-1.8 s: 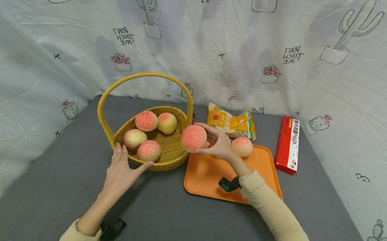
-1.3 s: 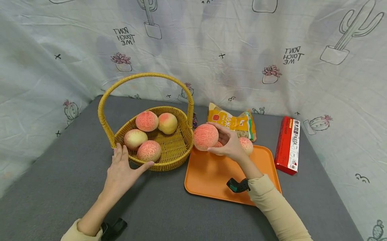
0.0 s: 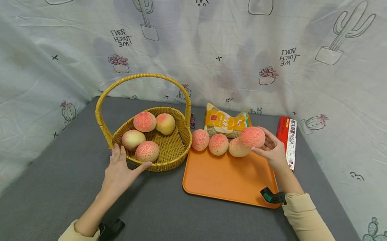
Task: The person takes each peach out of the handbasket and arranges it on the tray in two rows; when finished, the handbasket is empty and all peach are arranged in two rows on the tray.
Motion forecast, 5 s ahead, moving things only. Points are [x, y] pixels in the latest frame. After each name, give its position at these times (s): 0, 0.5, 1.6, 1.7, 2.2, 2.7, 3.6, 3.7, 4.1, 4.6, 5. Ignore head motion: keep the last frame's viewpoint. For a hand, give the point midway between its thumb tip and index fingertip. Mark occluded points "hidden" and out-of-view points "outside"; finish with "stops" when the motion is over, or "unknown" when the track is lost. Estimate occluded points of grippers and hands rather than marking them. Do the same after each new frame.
pink speckled peach: [252, 138] [264, 141] [261, 151] stops
right hand: [253, 137] [266, 139] [263, 149] [262, 150] [262, 149] [263, 148] [232, 134] [224, 135] [195, 135] [161, 141] [144, 146]

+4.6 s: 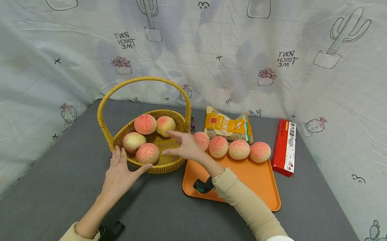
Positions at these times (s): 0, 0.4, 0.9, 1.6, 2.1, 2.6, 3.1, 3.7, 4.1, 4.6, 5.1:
pink speckled peach: [148, 154] [148, 154] [147, 154] [153, 147] [165, 141] [189, 146] [200, 152] [201, 167] [198, 169] stops
right hand: [161, 142] [145, 148] [141, 153] [150, 146] [164, 140] [188, 145] [200, 151] [199, 167] [196, 169] stops

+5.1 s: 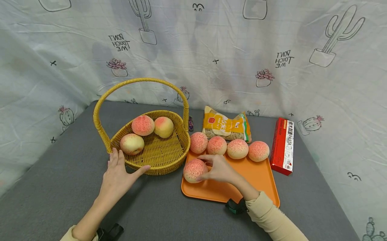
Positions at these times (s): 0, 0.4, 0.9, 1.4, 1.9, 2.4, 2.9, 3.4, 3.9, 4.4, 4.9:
pink speckled peach: [143, 125] [143, 125] [143, 125] [143, 125] [143, 125] [143, 125] [143, 125] [141, 127] [143, 128] [146, 127] [156, 140]
right hand: [194, 170] [195, 171] [196, 170] [191, 150] [173, 133] [151, 115] [141, 119] [139, 127] [141, 128] [144, 127] [156, 140]

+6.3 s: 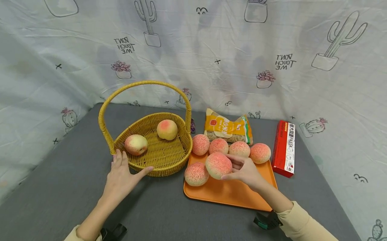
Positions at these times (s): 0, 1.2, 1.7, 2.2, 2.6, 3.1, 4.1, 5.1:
pink speckled peach: [218, 165] [222, 174] stops
right hand: [221, 166] [222, 178] [222, 173] [220, 151] [213, 141] [195, 133] [160, 120] [162, 125]

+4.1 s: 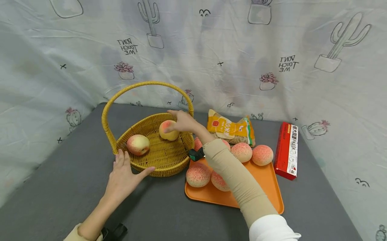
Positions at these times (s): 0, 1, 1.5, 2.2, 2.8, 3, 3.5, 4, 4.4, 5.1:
yellow peach with pink blush: [169, 131] [169, 130] [169, 132] [157, 128] [171, 147] [179, 148] [204, 149] [226, 152] [244, 157] [254, 175]
right hand: [162, 120] [165, 126] [165, 133] [155, 127] [171, 145] [179, 147] [205, 147] [226, 150] [243, 157] [253, 175]

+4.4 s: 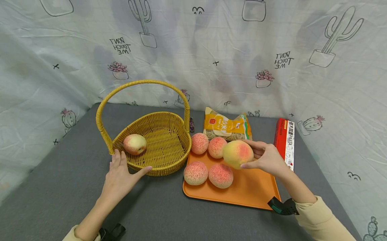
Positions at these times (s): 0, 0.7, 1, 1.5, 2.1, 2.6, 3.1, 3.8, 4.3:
yellow peach with pink blush: [238, 154] [248, 172] [246, 177] stops
right hand: [240, 154] [249, 172] [246, 178] [245, 178] [242, 166] [222, 157] [197, 156] [163, 139] [154, 123]

